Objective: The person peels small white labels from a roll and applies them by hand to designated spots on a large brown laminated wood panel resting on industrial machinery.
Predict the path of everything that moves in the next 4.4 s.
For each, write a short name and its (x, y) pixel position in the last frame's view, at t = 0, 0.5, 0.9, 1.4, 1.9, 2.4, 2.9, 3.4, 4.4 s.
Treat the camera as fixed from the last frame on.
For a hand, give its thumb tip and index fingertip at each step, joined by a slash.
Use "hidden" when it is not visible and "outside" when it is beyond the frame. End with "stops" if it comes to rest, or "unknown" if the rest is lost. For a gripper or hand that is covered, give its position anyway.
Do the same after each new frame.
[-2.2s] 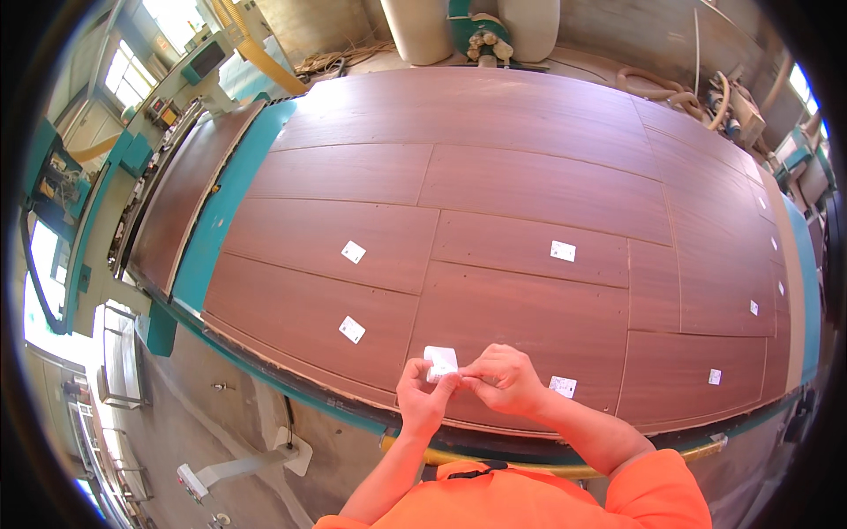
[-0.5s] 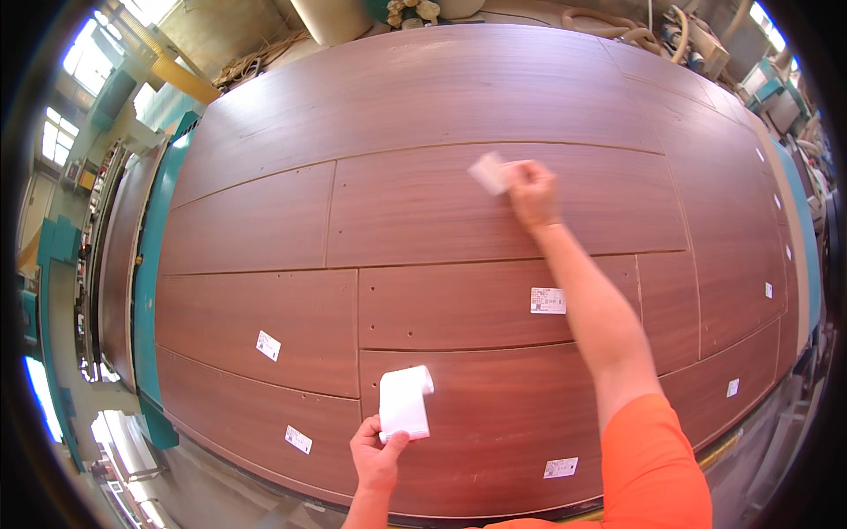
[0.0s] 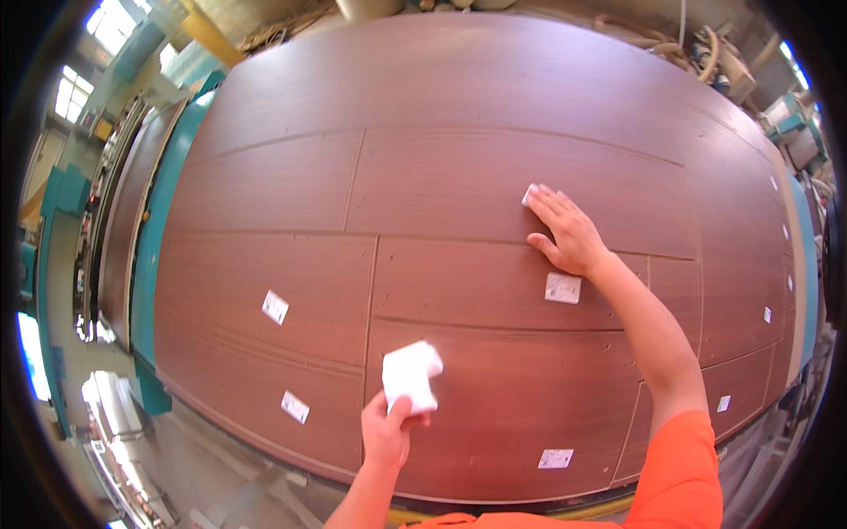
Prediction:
white label strip roll: (410, 376) (396, 387) (364, 391) (332, 432) (350, 384) (336, 386) (341, 380) (330, 360) outside
small white printed label: hidden hidden (348, 418) (295, 438) (299, 387) (244, 193) (266, 188) (290, 183) (290, 183)
left hand: (406, 395)/(414, 390) (389, 383)/(396, 376) (372, 424)/(375, 406) (332, 433)/(339, 418) (335, 390)/(339, 375) (339, 405)/(337, 392) (340, 403)/(339, 389) (342, 378)/(348, 374) outside
right hand: (534, 236)/(534, 204) (490, 359)/(484, 335) (401, 423)/(411, 420) (336, 432)/(321, 421) (309, 363)/(311, 361) (256, 182)/(261, 178) (312, 208)/(309, 181) (392, 391)/(404, 355) outside

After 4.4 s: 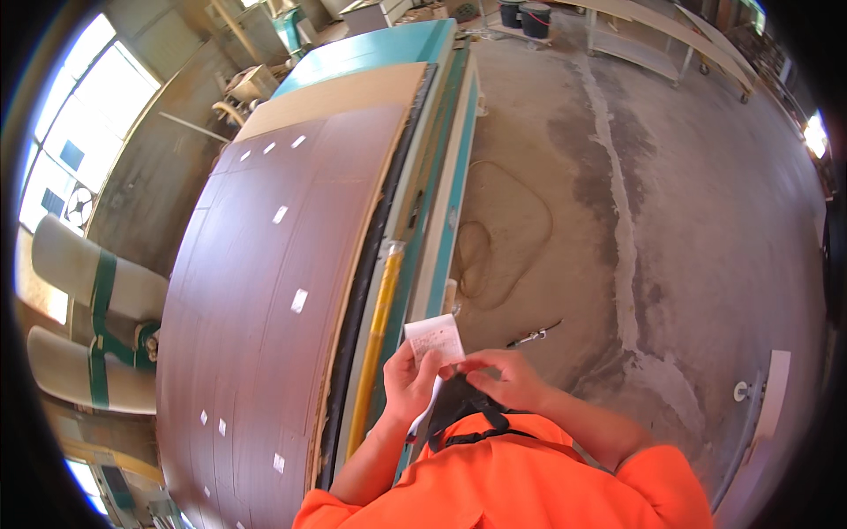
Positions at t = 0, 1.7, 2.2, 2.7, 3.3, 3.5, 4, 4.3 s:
white label strip roll: (434, 343) (556, 5) outside outside outside (343, 5) (295, 30) (263, 50)
small white printed label: (435, 346) outside outside outside outside (342, 1) (293, 28) (260, 49)
right hand: (467, 379)/(460, 366) (564, 6)/(564, 6) outside outside outside (347, 2)/(346, 2) (298, 28)/(296, 29) (265, 49)/(259, 50)

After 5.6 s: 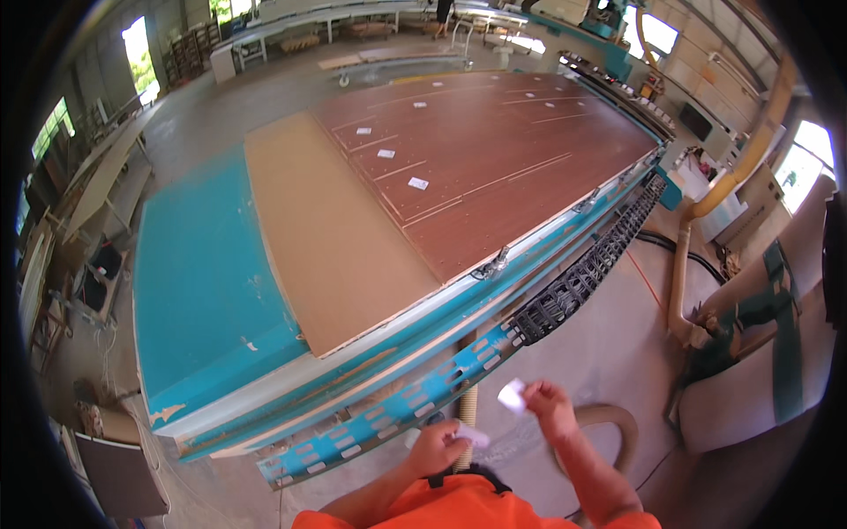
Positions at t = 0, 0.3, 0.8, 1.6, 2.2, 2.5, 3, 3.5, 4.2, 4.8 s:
white label strip roll: (468, 435) (440, 387) (479, 372) (489, 337) (509, 329) (536, 334) (537, 291) (549, 300) (555, 293) (558, 313)
small white printed label: (512, 395) (507, 257) (435, 222) (463, 239) stops
small white printed label: hidden hidden hidden hidden hidden (542, 327) (550, 287) (470, 222) (496, 225) (492, 229)
left hand: (472, 442)/(467, 438) (458, 394)/(454, 395) (506, 395)/(501, 394) (501, 344)/(500, 341) (527, 326)/(533, 336) (545, 322)/(545, 327) (555, 291)/(549, 289) (569, 306)/(561, 306) (566, 297)/(557, 296) (572, 323)/(561, 318)
right hand: (529, 394)/(529, 396) (513, 263)/(514, 264) (437, 228)/(437, 225) (481, 269)/(464, 249) (547, 321)/(541, 314) (555, 318)/(548, 315) (545, 271)/(543, 274) (477, 216)/(476, 215) (514, 249)/(497, 225) (498, 229)/(494, 222)

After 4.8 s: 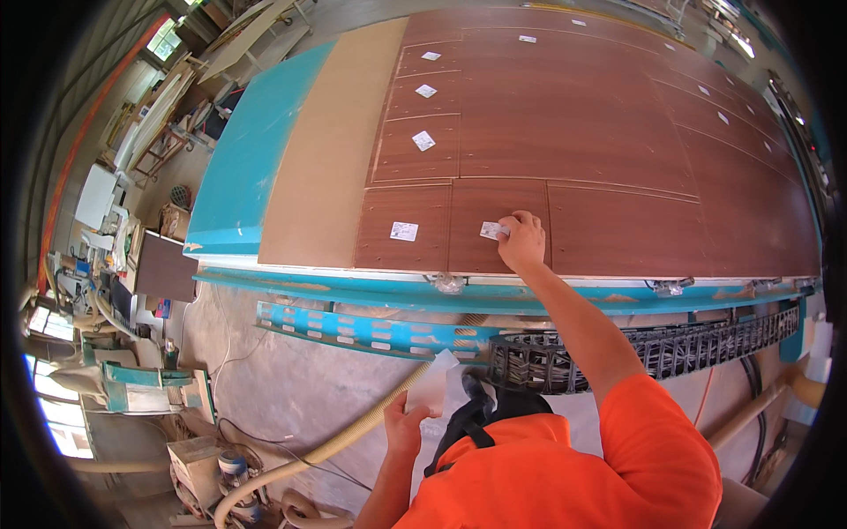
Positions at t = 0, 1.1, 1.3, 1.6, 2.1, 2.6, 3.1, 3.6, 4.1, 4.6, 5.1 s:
white label strip roll: (430, 385) (422, 395) (423, 391) (424, 387) (427, 390) (428, 394) (428, 394) (428, 395) (433, 393) (441, 373) (457, 337)
left hand: (427, 408)/(430, 392) (422, 417)/(426, 401) (423, 416)/(427, 400) (423, 414)/(428, 399) (425, 413)/(429, 399) (428, 413)/(432, 399) (428, 413)/(432, 402) (427, 414)/(431, 403) (432, 413)/(436, 402) (436, 385)/(428, 357) (467, 356)/(461, 323)
right hand: (502, 236)/(503, 224) (502, 228)/(500, 228) (501, 229)/(499, 230) (498, 229)/(494, 229) (497, 230)/(494, 230) (496, 230)/(493, 231) (497, 232)/(495, 233) (505, 239)/(504, 241) (503, 232)/(497, 232) (502, 238)/(499, 239) (509, 242)/(506, 244)

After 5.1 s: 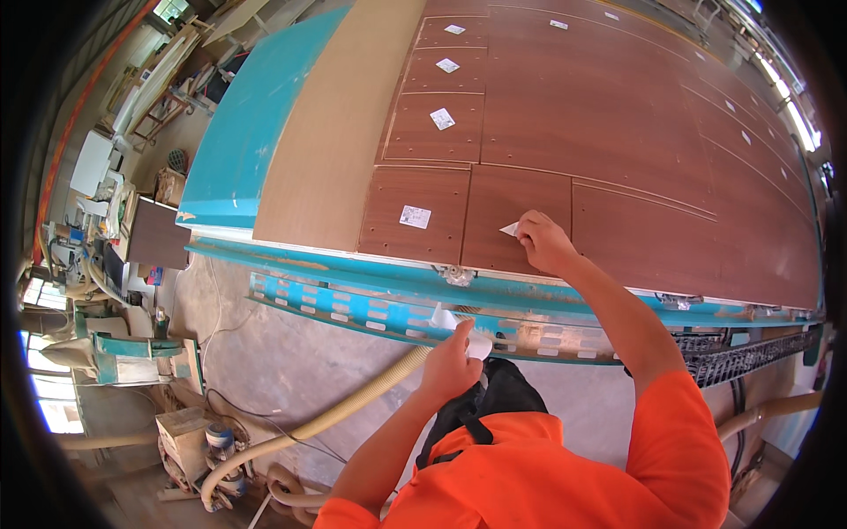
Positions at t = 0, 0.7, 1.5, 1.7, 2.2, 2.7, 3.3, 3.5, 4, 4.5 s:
white label strip roll: (463, 336) (505, 316) (488, 357) (484, 366) (484, 322) (458, 316) (531, 352) (564, 356) (661, 344) (643, 345)
small white printed label: hidden hidden hidden hidden hidden hidden (532, 365) (574, 369) (688, 345) (672, 352)
left hand: (472, 356)/(469, 321) (502, 321)/(503, 290) (516, 291)/(519, 257) (516, 289)/(518, 255) (489, 267)/(493, 234) (448, 301)/(434, 274) (504, 358)/(487, 325) (552, 372)/(547, 342) (655, 339)/(651, 335) (645, 359)/(646, 349)
right hand: (525, 238)/(522, 239) (523, 239)/(516, 234) (518, 230)/(514, 220) (518, 202)/(515, 196) (522, 254)/(512, 224) (519, 299)/(519, 275) (551, 358)/(552, 364) (593, 353)/(591, 364) (672, 354)/(684, 333) (661, 353)/(662, 347)

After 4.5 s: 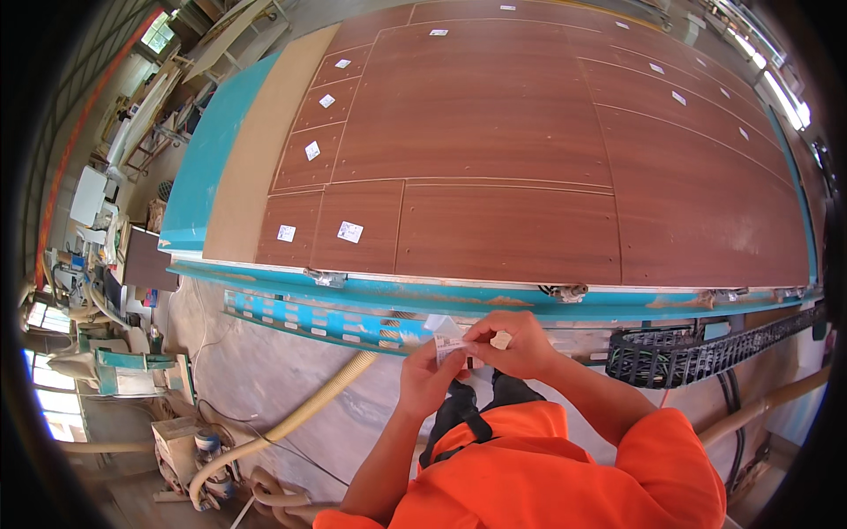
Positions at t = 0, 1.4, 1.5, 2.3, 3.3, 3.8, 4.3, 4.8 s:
white label strip roll: (449, 339) (443, 338) (446, 339) (506, 415) hidden hidden hidden (581, 505)
small white printed label: (451, 346) (522, 236) stops
small white printed label: hidden (447, 340) (450, 342) (506, 439) (733, 319) (705, 304) (625, 233) (694, 250)
left hand: (459, 354)/(465, 345) (427, 325)/(447, 336) (429, 325)/(450, 337) (514, 417)/(520, 405) unknown
right hand: (474, 349)/(471, 342) (527, 280)/(527, 240) (533, 283)/(532, 246) (546, 425)/(545, 410) (719, 311)/(718, 315) (694, 300)/(690, 300) (624, 231)/(626, 231) (687, 259)/(690, 254)

